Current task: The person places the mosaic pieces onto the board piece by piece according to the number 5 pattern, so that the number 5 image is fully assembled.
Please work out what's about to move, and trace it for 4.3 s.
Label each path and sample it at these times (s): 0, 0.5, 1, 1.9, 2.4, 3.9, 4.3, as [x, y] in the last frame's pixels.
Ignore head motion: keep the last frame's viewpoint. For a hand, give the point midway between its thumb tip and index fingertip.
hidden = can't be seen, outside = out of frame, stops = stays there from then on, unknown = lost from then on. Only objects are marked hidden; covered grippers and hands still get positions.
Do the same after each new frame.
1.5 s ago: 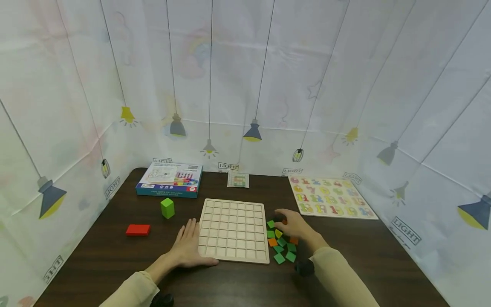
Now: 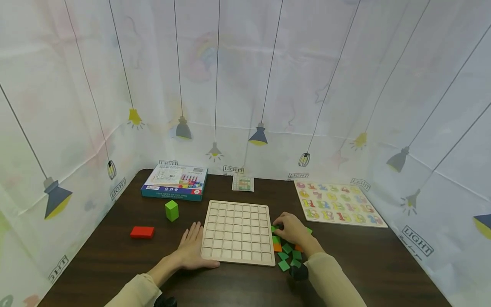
light green square tile: [274, 229] [276, 223] [270, 215] [254, 214] stops
right hand: [281, 227] [283, 221] [278, 214] [261, 212] [261, 213] [314, 224] [315, 226]

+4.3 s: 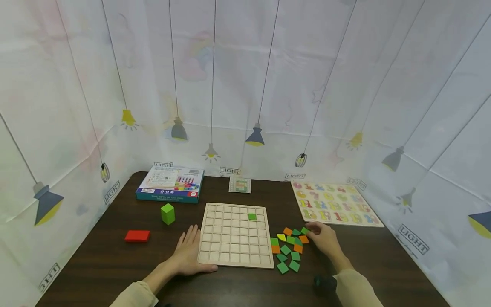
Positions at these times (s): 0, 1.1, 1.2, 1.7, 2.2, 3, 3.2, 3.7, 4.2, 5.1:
light green square tile: [305, 230] [300, 223] [297, 220] [274, 214] [257, 212] [244, 216] stops
right hand: [313, 226] [308, 218] [305, 217] [282, 210] [265, 208] [252, 212] [251, 212] [256, 209] [275, 217] [298, 234]

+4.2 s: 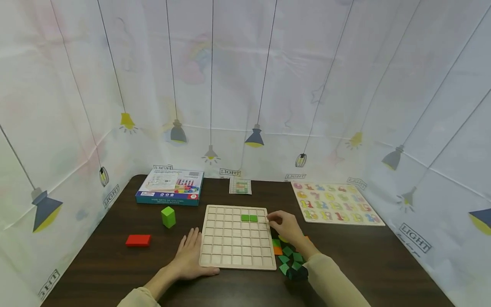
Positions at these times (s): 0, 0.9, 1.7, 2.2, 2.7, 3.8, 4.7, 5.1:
light green square tile: [292, 241] [292, 241] [290, 237] [279, 224] [259, 218] [238, 215] stops
right hand: [276, 218] [299, 235] [296, 232] [286, 220] [266, 212] [245, 211] [243, 213] [249, 212]

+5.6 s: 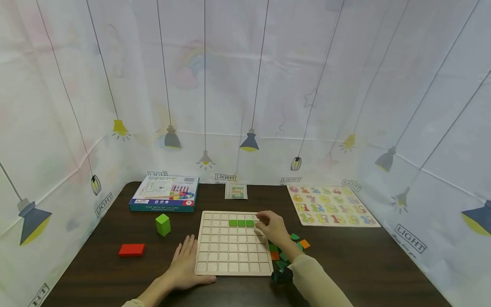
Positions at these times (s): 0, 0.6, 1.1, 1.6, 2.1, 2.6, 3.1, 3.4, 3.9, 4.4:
dark green quarter-circle tile: [295, 237] [295, 237] [295, 237] [294, 235] [293, 231] [289, 233] [288, 228] [279, 221] [254, 216] [233, 216]
right hand: [264, 218] [291, 223] [299, 229] [299, 230] [299, 230] [298, 229] [298, 225] [288, 218] [265, 214] [244, 212]

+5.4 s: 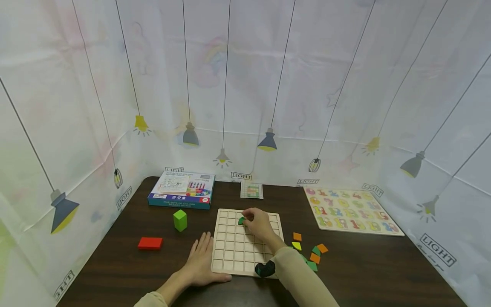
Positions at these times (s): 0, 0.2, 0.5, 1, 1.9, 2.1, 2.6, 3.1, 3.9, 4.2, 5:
orange square tile: [297, 236] [297, 236] [297, 236] [297, 236] [297, 236] [297, 236] [296, 236] [299, 239] [278, 230] [266, 229] [242, 231]
right hand: [251, 215] [250, 216] [250, 216] [268, 215] [308, 229] [308, 230] [306, 233] [309, 231] [288, 226] [275, 225] [253, 226]

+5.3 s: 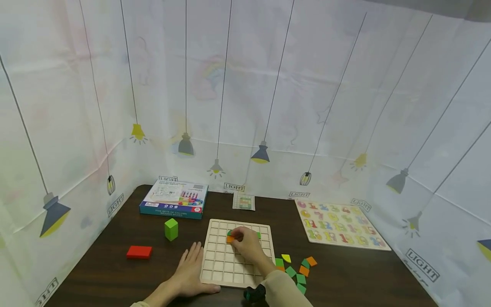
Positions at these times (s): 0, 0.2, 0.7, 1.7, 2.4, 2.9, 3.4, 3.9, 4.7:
orange square tile: [311, 261] [311, 261] [311, 261] [311, 261] [311, 261] [311, 260] [310, 257] [310, 251] [272, 241]
right hand: [241, 235] [241, 235] [242, 235] [283, 233] [317, 245] [321, 251] [318, 252] [318, 247] [281, 237]

